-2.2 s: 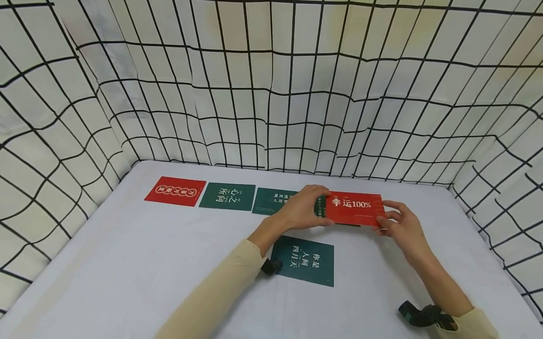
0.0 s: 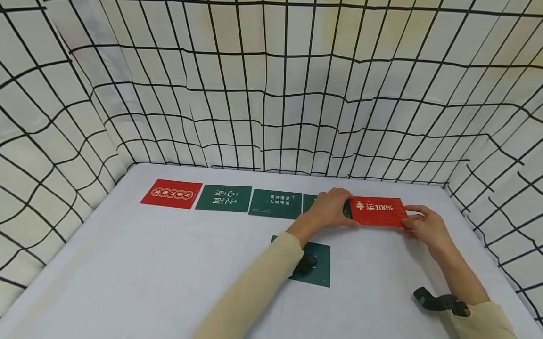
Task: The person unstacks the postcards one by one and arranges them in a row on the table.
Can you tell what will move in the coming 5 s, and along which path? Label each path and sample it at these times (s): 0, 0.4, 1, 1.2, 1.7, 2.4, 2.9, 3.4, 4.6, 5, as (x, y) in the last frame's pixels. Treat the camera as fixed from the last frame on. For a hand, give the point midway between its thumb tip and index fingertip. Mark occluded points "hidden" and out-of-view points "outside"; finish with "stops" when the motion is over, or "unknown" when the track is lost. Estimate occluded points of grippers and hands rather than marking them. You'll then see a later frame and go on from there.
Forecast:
left hand: (345, 211) (348, 211) (349, 212) (349, 212) (348, 209) (331, 212) (317, 222) (304, 227) (283, 251) (280, 255)
right hand: (394, 212) (398, 213) (398, 214) (397, 214) (393, 212) (366, 207) (348, 215) (332, 225) (304, 259) (301, 265)

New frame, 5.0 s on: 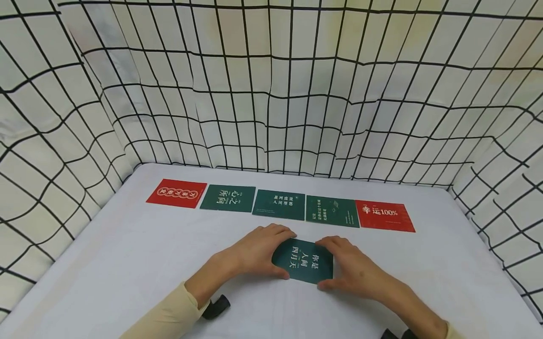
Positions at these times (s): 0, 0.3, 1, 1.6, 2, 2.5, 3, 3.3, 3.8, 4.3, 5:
dark green postcard printed 你是人间四月天: (302, 260) (302, 260) (302, 260) (303, 260) (305, 256) (307, 244) (309, 231) (312, 226) (317, 218) (322, 213) (333, 209)
left hand: (283, 254) (282, 256) (283, 257) (282, 256) (283, 252) (285, 242) (287, 233) (288, 229) (294, 224) (299, 220) (301, 213)
right hand: (304, 265) (303, 266) (302, 263) (302, 260) (306, 256) (310, 246) (320, 225) (329, 219) (332, 215) (335, 211) (347, 207)

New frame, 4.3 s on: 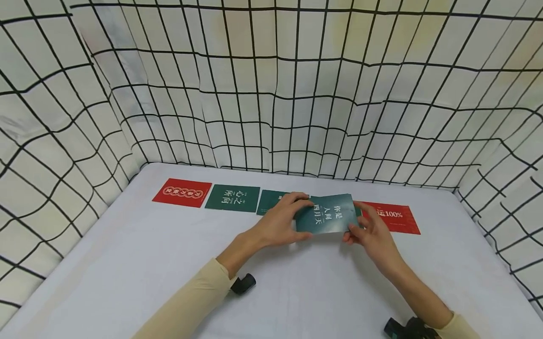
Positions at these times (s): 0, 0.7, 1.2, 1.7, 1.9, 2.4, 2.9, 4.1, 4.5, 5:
dark green postcard printed 你是人间四月天: (326, 214) (337, 210) (343, 209) (349, 207) (352, 208) (357, 207) (363, 207) (379, 208) (384, 209) (390, 210)
left hand: (303, 220) (305, 213) (311, 214) (315, 210) (317, 210) (321, 209) (327, 208) (341, 208) (346, 208) (350, 209)
right hand: (339, 212) (351, 208) (356, 208) (363, 207) (365, 207) (371, 208) (377, 209) (392, 211) (398, 212) (405, 213)

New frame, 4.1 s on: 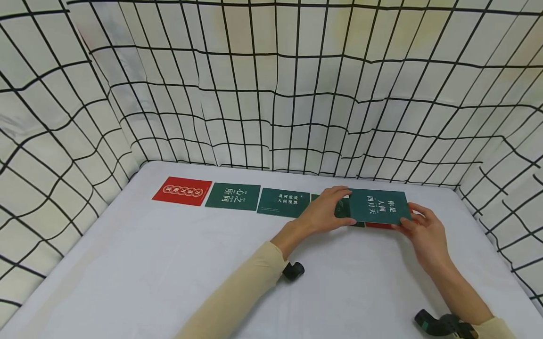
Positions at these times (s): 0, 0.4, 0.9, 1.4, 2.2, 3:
dark green postcard printed 你是人间四月天: (380, 206) (385, 208) (391, 208) (408, 208) (436, 206) (450, 211)
left hand: (342, 206) (347, 206) (351, 207) (343, 204) (328, 201) (319, 201)
right hand: (393, 209) (399, 211) (406, 211) (423, 212) (453, 214) (469, 216)

